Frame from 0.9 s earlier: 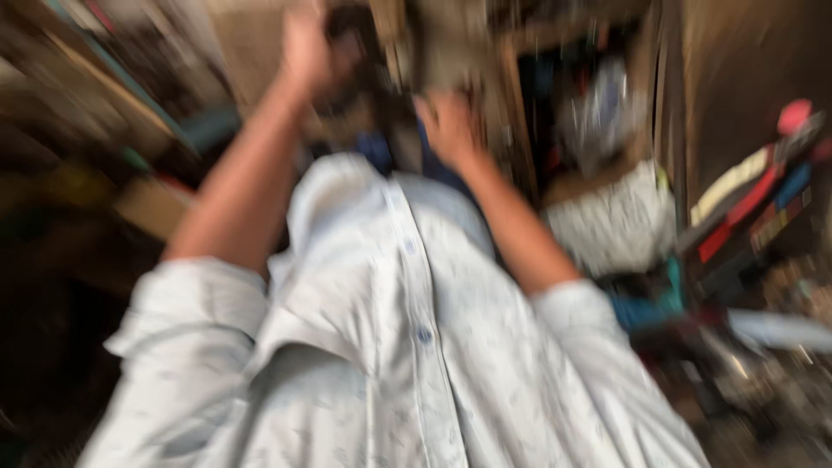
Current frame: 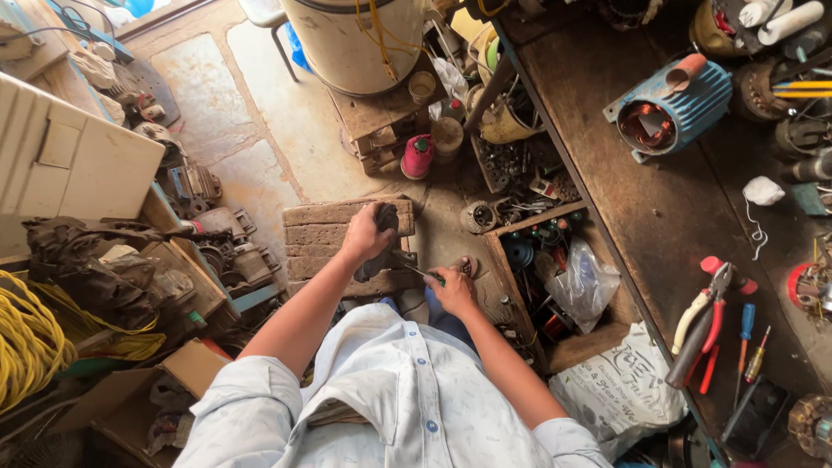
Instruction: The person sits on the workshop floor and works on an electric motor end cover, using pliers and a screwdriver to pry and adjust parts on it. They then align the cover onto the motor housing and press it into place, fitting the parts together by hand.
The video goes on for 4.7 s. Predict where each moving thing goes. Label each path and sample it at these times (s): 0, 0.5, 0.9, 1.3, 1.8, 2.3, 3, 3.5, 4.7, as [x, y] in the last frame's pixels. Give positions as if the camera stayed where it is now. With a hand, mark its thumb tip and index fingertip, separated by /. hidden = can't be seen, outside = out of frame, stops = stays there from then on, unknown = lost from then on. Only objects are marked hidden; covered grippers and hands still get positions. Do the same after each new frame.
green-handled screwdriver: [429, 276] [665, 282] [655, 259] [659, 264] stops
right hand: [427, 277]/[432, 269] [651, 280]/[668, 280] [650, 257]/[668, 252] [509, 254]/[514, 250] [394, 251]/[390, 245] [391, 245]/[389, 240] [392, 248]/[396, 236] [390, 248]/[395, 238] [494, 238]/[503, 235]

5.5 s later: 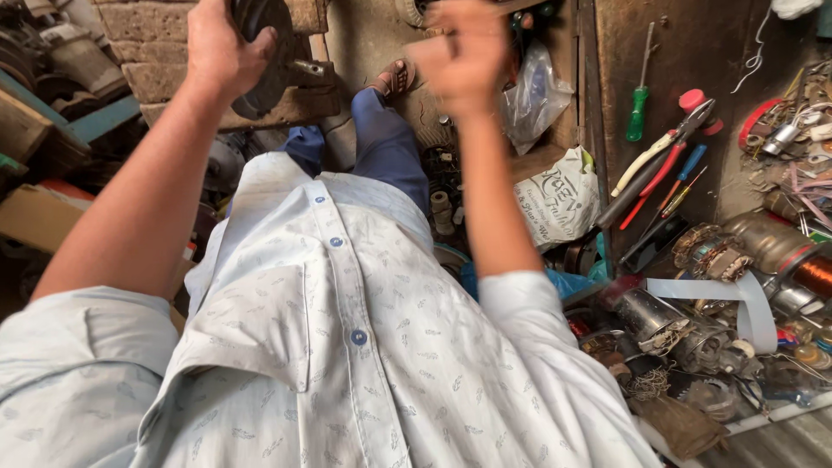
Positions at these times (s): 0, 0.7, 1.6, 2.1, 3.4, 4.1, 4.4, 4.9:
round motor end cover with shaft: [264, 52] [256, 52] [249, 78] hidden [276, 49] [274, 44] [276, 34] [281, 21]
wooden stool: [189, 52] [189, 52] [189, 52] [189, 52] [189, 52] [189, 52] [189, 52] [175, 21]
flat metal washer: hidden hidden [395, 87] [694, 112] [663, 58] stops
left hand: [269, 33]/outside [261, 36]/outside [234, 40]/[230, 42] unknown
right hand: [441, 42]/[452, 13] [265, 77]/[278, 30] [375, 84]/[390, 58] [679, 81]/[734, 76] [282, 98]/[305, 88] [273, 71]/[297, 67] [276, 51]/[307, 55] [299, 17]/[339, 36]

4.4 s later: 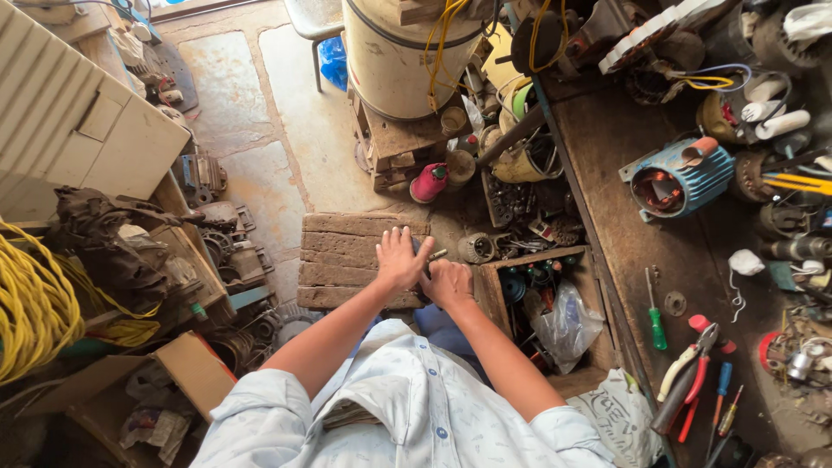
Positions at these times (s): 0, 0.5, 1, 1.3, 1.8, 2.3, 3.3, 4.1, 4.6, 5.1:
round motor end cover with shaft: [420, 264] [426, 258] [505, 295] [535, 339] [492, 321] [438, 301] [472, 281] [429, 284] [416, 261] [408, 255]
left hand: [429, 240]/[402, 226] [336, 238]/[320, 244] [317, 208]/[312, 233] [309, 206]/[306, 229] unknown
right hand: [418, 272]/[434, 277] [439, 257]/[457, 268] [516, 307]/[534, 325] [550, 345]/[566, 368] [508, 336]/[526, 358] [446, 314]/[465, 329] [474, 299]/[492, 305] [431, 293]/[443, 305] [413, 280]/[416, 282] [406, 267]/[408, 270]

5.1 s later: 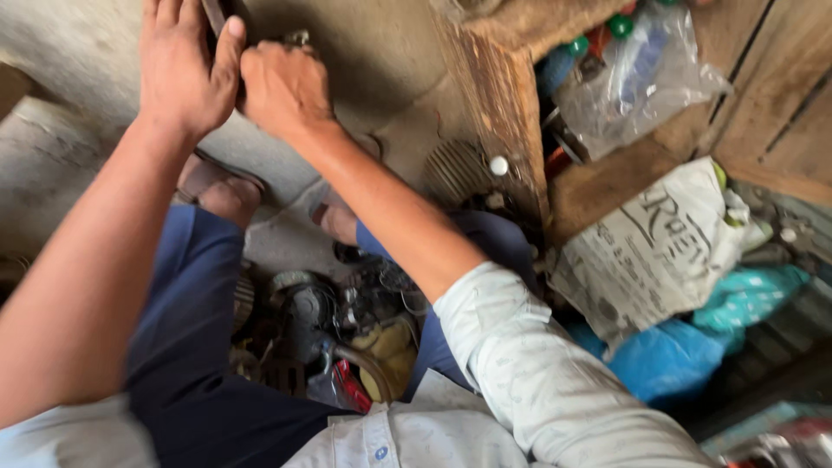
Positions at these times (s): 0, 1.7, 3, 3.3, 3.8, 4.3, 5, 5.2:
round motor end cover with shaft: [224, 20] [134, 3] [136, 12] [130, 12] [141, 1] outside [137, 0] [139, 5]
right hand: [243, 71]/[255, 72] [475, 37]/[465, 1] [349, 2]/outside outside [478, 26]/outside [459, 29]/outside [444, 35]/outside [462, 49]/outside

